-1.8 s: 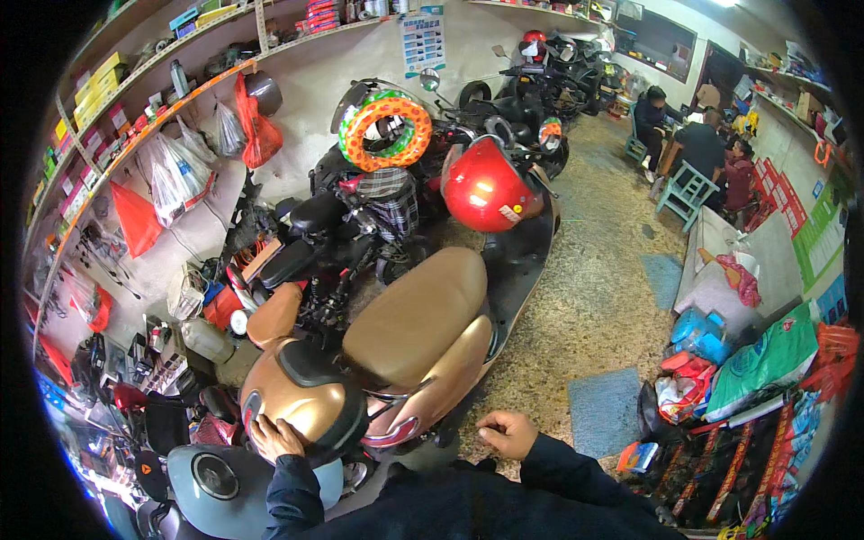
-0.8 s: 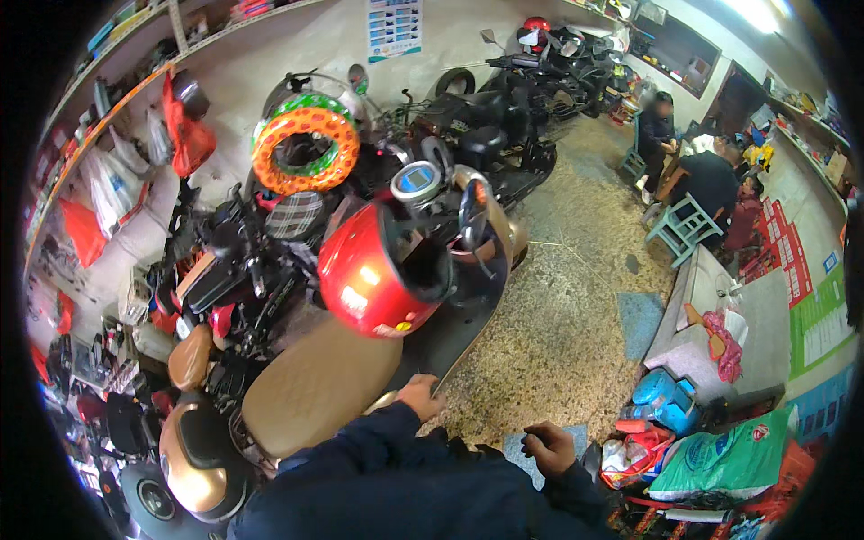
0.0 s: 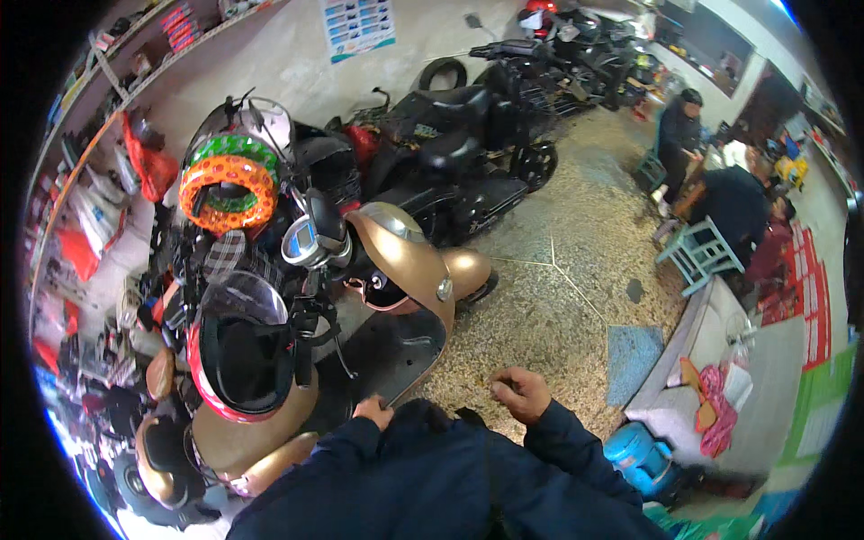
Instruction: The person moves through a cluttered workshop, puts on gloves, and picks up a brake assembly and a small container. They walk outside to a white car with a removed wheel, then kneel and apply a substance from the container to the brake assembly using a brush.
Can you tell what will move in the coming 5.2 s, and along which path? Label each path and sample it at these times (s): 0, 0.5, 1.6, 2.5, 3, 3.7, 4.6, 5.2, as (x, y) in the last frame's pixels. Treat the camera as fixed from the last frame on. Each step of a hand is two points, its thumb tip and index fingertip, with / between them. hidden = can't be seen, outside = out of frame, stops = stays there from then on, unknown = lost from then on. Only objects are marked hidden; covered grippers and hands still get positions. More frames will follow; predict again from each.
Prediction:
left hand: (390, 409)/(380, 401) (463, 320)/(453, 317) (404, 240)/(384, 235) (403, 245)/(370, 245) (408, 243)/(370, 231) (416, 238)/(378, 241) (413, 228)/(377, 234) (407, 224)/(377, 224)
right hand: (495, 388)/(493, 381) (555, 279)/(552, 279) (478, 166)/(476, 168) (436, 157)/(430, 149) stops

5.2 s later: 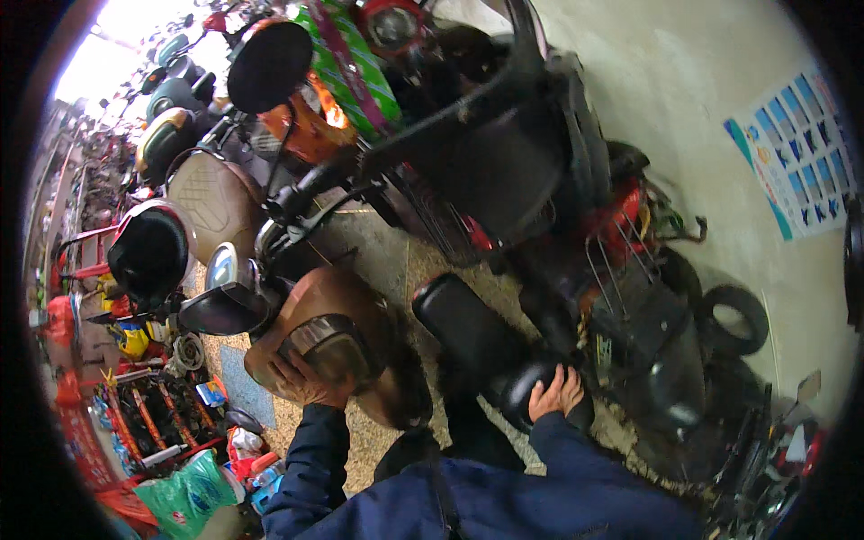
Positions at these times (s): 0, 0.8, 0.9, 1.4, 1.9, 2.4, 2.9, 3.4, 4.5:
left hand: (346, 370)/(289, 350) (335, 359)/(283, 336) (335, 359)/(283, 334) (328, 371)/(293, 339) (321, 372)/(285, 340) (321, 379)/(282, 344) (323, 383)/(279, 347) (324, 391)/(281, 354) (454, 123)/(436, 96)
right hand: (539, 384)/(561, 366) (536, 380)/(558, 364) (537, 381)/(558, 366) (511, 447)/(528, 433) (515, 455)/(528, 446) (599, 387)/(611, 377) (641, 347)/(658, 337) (646, 338)/(669, 326) (658, 324)/(684, 321)

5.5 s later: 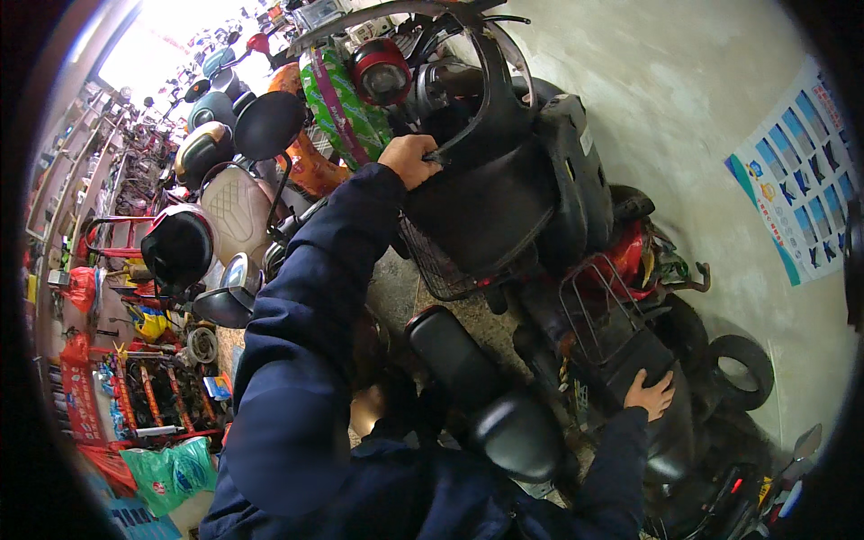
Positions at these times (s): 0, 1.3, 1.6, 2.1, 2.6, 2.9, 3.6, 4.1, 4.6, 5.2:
left hand: (436, 167)/(432, 155) (439, 171)/(428, 157) (441, 167)/(430, 156) (437, 154)/(419, 159) (419, 159)/(415, 154) (401, 173)/(399, 151) (347, 428)/(340, 417) (313, 453)/(312, 444) (246, 464)/(246, 461) (227, 438)/(231, 438)
right hand: (646, 373)/(673, 372) (642, 375)/(671, 373) (642, 375)/(671, 373) (641, 375)/(671, 374) (639, 374)/(670, 373) (640, 374)/(670, 372) (611, 404)/(640, 395) (505, 463)/(514, 466) (325, 431)/(339, 428) (251, 377)/(260, 374)

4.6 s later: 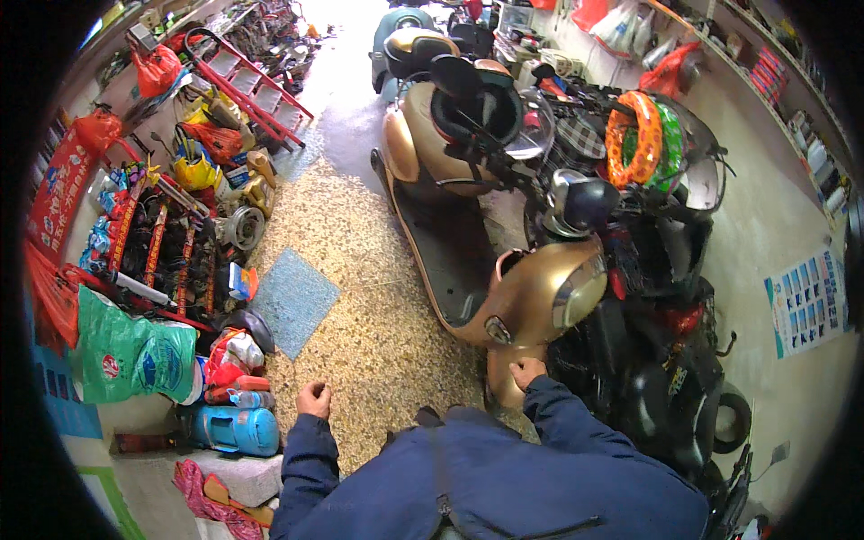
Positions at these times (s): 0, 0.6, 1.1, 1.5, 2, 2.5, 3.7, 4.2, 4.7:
left hand: (328, 389)/(324, 385) (293, 347)/(294, 348) (255, 282)/(255, 286) (243, 206)/(243, 208) (251, 177)/(250, 180) (262, 102)/(262, 104) (307, 5)/(309, 4) outside unknown
right hand: (510, 366)/(516, 367) (418, 284)/(424, 286) (377, 225)/(385, 230) (363, 188)/(371, 195) (339, 119)/(343, 122) (336, 97)/(338, 102) (350, 43)/(352, 46) (354, 30)/(357, 33) (367, 23)/(369, 25)

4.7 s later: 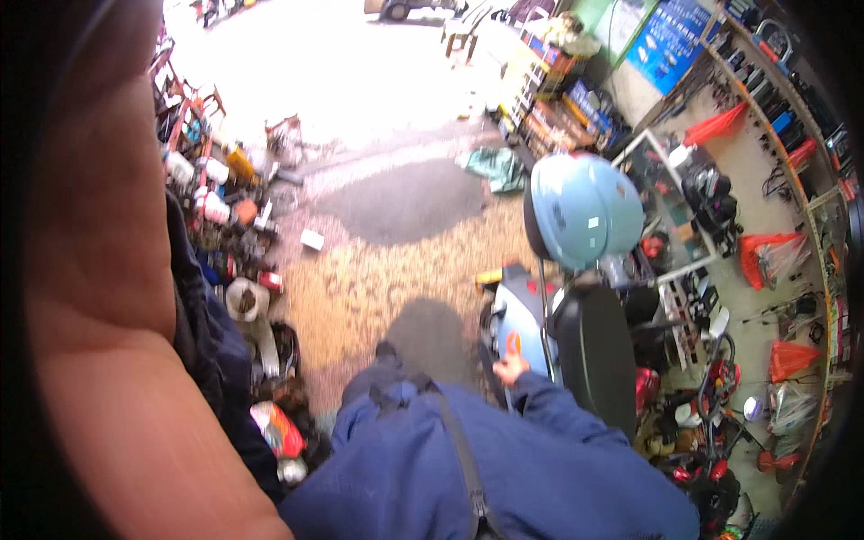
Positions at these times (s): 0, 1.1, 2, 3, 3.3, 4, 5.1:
dark work glove: hidden hidden (553, 48) hidden hidden outside outside
dark work glove: hidden hidden (559, 52) hidden hidden (500, 0) outside
right hand: (492, 367)/(496, 370) (481, 144)/(484, 152) (550, 53)/(557, 53) (580, 41)/(585, 38) (582, 35)/(586, 35) outside outside

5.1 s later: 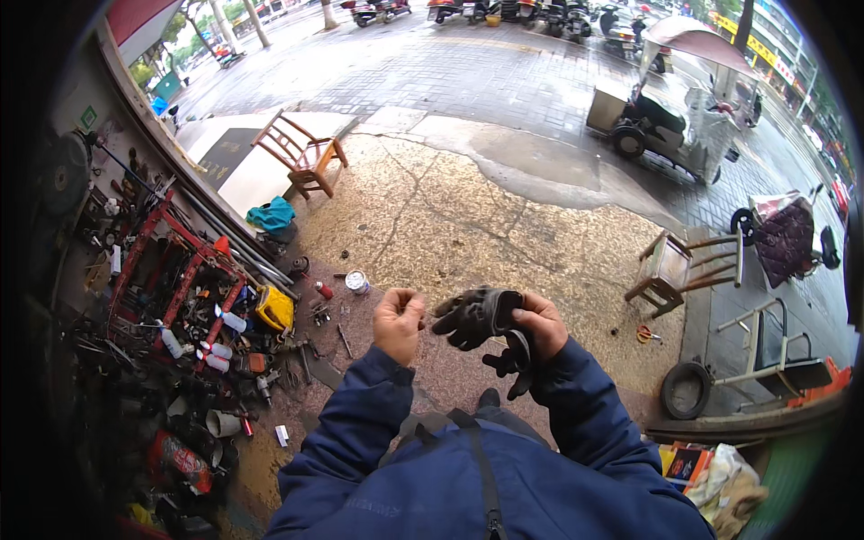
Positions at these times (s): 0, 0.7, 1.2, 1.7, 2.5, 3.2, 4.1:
dark work glove: (478, 315) (480, 289) (460, 268) (458, 258) (455, 248) hidden hidden
dark work glove: (514, 362) (497, 330) (479, 348) (489, 352) (485, 351) (489, 325) (357, 322)
left hand: (422, 299)/(422, 304) (472, 307)/(469, 304) (440, 256)/(464, 253) (454, 234)/(473, 230) (464, 214)/(486, 211) (455, 249)/(490, 261) (340, 295)/(352, 306)
right hand: (513, 313)/(501, 307) (480, 282)/(474, 287) (450, 320)/(450, 314) (453, 326)/(456, 321) (455, 329)/(456, 327) (469, 292)/(468, 293) (368, 299)/(360, 283)

